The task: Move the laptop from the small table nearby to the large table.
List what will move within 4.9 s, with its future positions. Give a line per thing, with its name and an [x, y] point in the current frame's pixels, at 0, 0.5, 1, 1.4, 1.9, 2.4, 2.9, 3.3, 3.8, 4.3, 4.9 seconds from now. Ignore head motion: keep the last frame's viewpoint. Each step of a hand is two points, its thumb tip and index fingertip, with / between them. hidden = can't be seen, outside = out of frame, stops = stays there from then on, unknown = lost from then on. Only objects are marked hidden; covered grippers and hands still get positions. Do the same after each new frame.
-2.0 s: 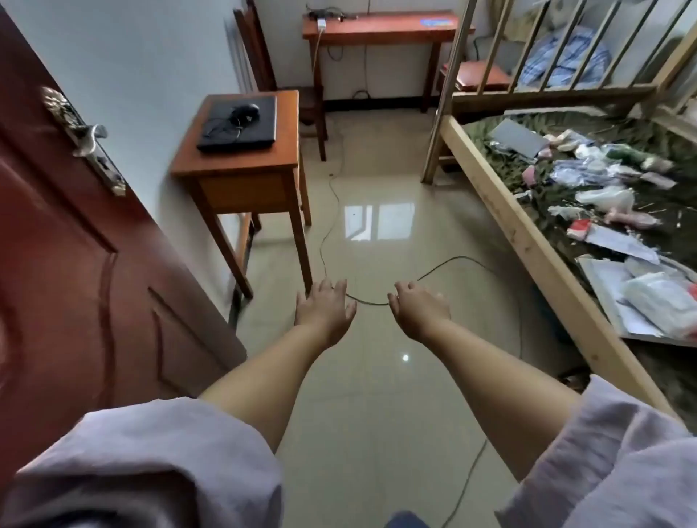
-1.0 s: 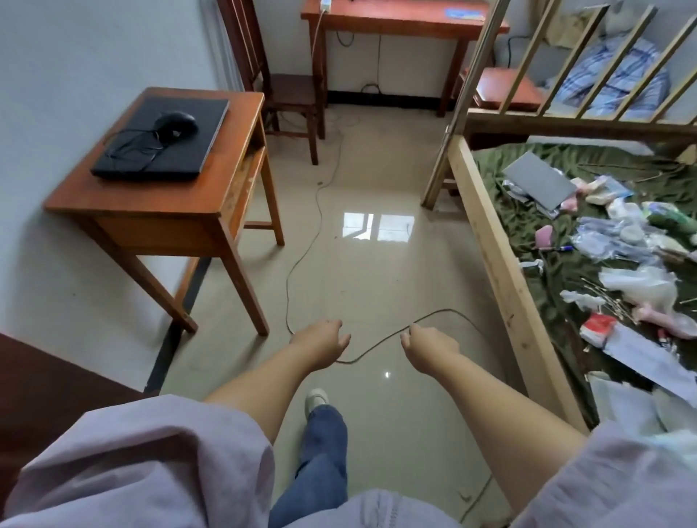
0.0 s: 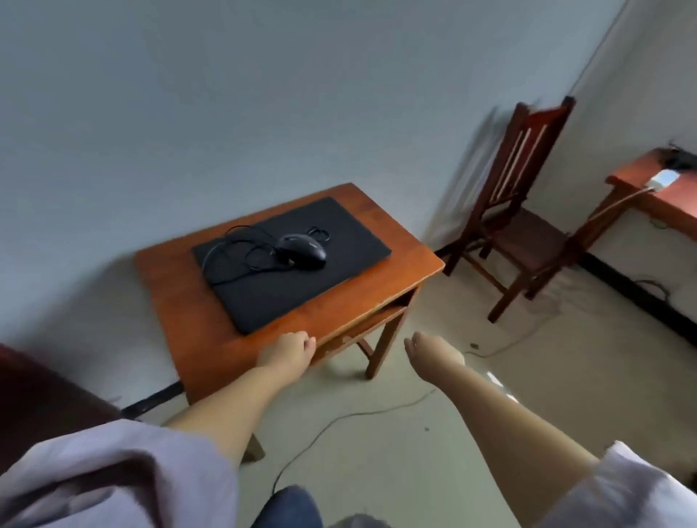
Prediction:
black Dell laptop: [292, 263] [292, 263] [298, 269] [325, 252] [505, 262] [673, 311] outside outside outside outside outside
black wired mouse: [301, 250] [301, 250] [299, 260] [328, 245] [511, 260] [681, 312] outside outside outside outside outside
left hand: [311, 337]/[303, 359] [208, 288]/[205, 301] [200, 276]/[200, 305] [237, 233]/[239, 263] [444, 211]/[431, 232] [613, 245]/[587, 258] outside/[691, 238] outside outside outside outside
right hand: [413, 343]/[415, 350] [364, 239]/[363, 242] [348, 217]/[360, 229] [388, 218]/[389, 236] [593, 272]/[577, 291] outside outside outside outside outside outside

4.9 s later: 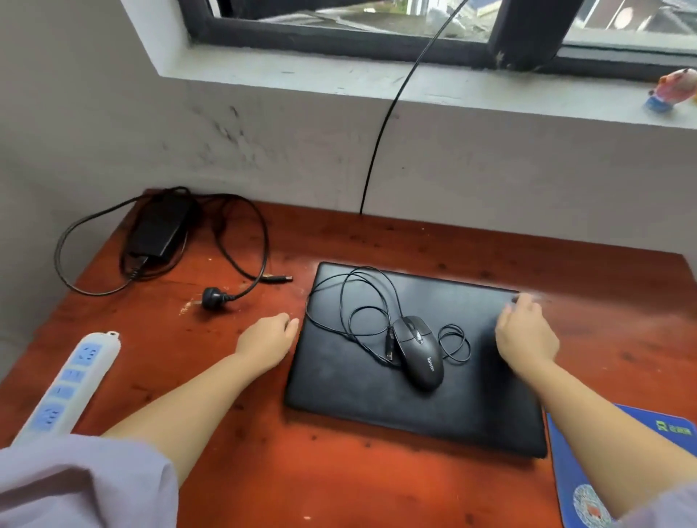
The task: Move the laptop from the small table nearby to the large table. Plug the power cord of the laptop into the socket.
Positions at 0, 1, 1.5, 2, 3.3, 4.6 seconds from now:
black Dell laptop: [414, 355] [381, 325] stops
left hand: [294, 316]/[283, 335] [295, 270]/[304, 266] [305, 265]/[310, 264] [306, 273]/[309, 269] [308, 275]/[306, 274] [114, 370]/[82, 361]
right hand: [510, 307]/[518, 309] [327, 244]/[339, 266] [330, 238]/[338, 260] [331, 234]/[340, 256] [324, 244]/[333, 263] [107, 312]/[101, 313]

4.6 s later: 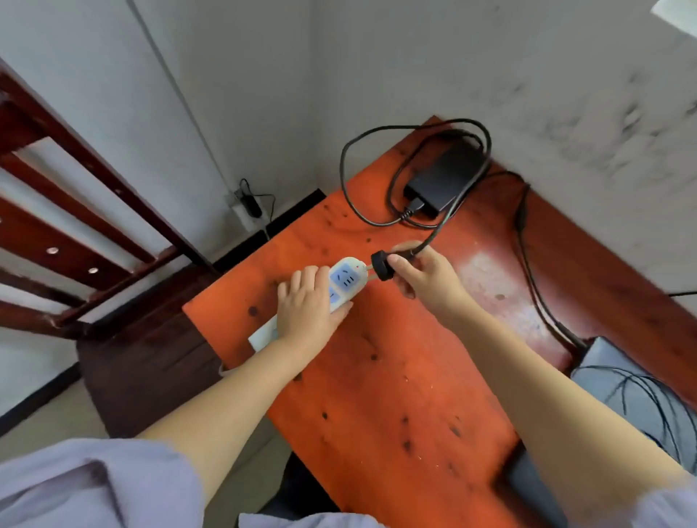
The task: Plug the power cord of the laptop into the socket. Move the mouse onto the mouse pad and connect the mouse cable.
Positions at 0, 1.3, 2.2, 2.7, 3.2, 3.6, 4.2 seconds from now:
left hand: [349, 303]/[326, 275] [347, 295]/[321, 271] [346, 296]/[326, 274] [353, 332]/[346, 309] [588, 452]/[634, 435] [627, 452]/[616, 444] outside
right hand: [393, 257]/[391, 257] [331, 253]/[348, 250] [339, 274]/[348, 269] [477, 327]/[467, 310] [693, 526]/outside outside outside

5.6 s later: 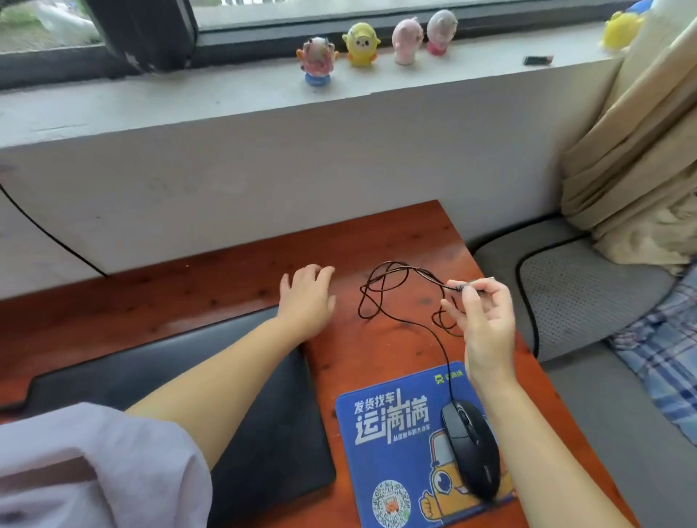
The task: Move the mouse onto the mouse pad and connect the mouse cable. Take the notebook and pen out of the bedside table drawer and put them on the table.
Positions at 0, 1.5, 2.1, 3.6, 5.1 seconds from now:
left hand: [331, 295]/[330, 268] [263, 274]/[252, 293] [261, 272]/[254, 291] [284, 235]/[279, 248] outside/[367, 489]
right hand: [464, 290]/[469, 288] [302, 305]/[292, 300] [289, 308]/[281, 300] [297, 334]/[293, 330] outside

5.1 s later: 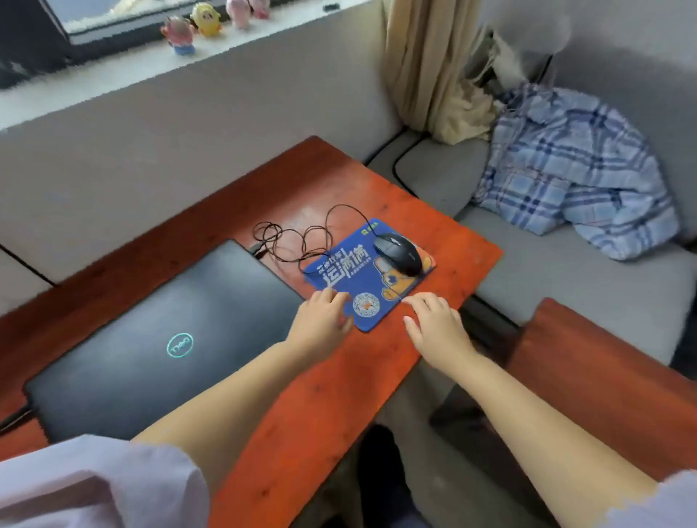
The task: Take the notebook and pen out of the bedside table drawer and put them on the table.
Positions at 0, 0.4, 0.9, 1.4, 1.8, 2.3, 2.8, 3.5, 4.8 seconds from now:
wooden drawer with red front: hidden [613, 522] [587, 508] outside outside outside outside outside [617, 517]
gray ring-bound notebook: hidden hidden hidden [542, 509] [542, 509] [535, 508] outside outside outside
black pen: hidden hidden hidden outside outside [613, 526] outside outside outside
left hand: [350, 314]/[348, 295] [492, 446]/[490, 425] [500, 453]/[486, 432] [451, 493]/[447, 472] [449, 497]/[443, 464] [500, 463]/[482, 442] [550, 518]/[543, 517] outside outside
right hand: [405, 317]/[403, 299] [574, 525]/[570, 503] outside outside outside outside outside outside outside

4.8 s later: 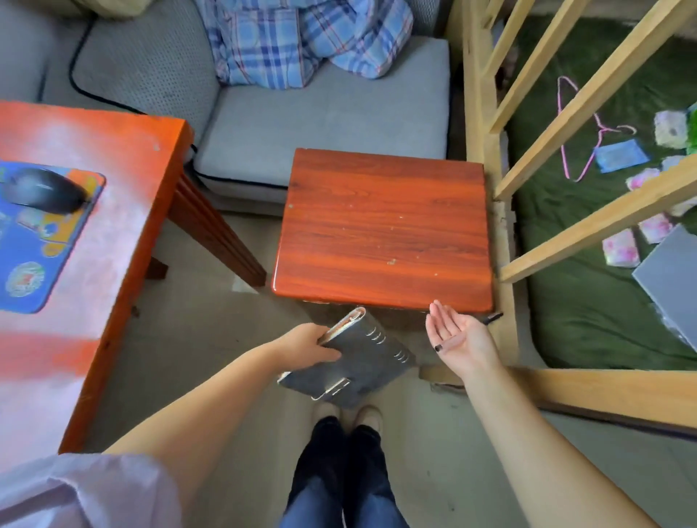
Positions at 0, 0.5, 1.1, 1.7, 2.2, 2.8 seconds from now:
gray ring-bound notebook: [351, 361] [187, 281] hidden outside outside outside
black pen: [468, 332] [329, 373] hidden hidden outside hidden
left hand: [337, 354]/[327, 356] [130, 332]/[162, 297] unknown
right hand: [449, 317]/[440, 304] [338, 266]/[337, 276] outside outside outside outside

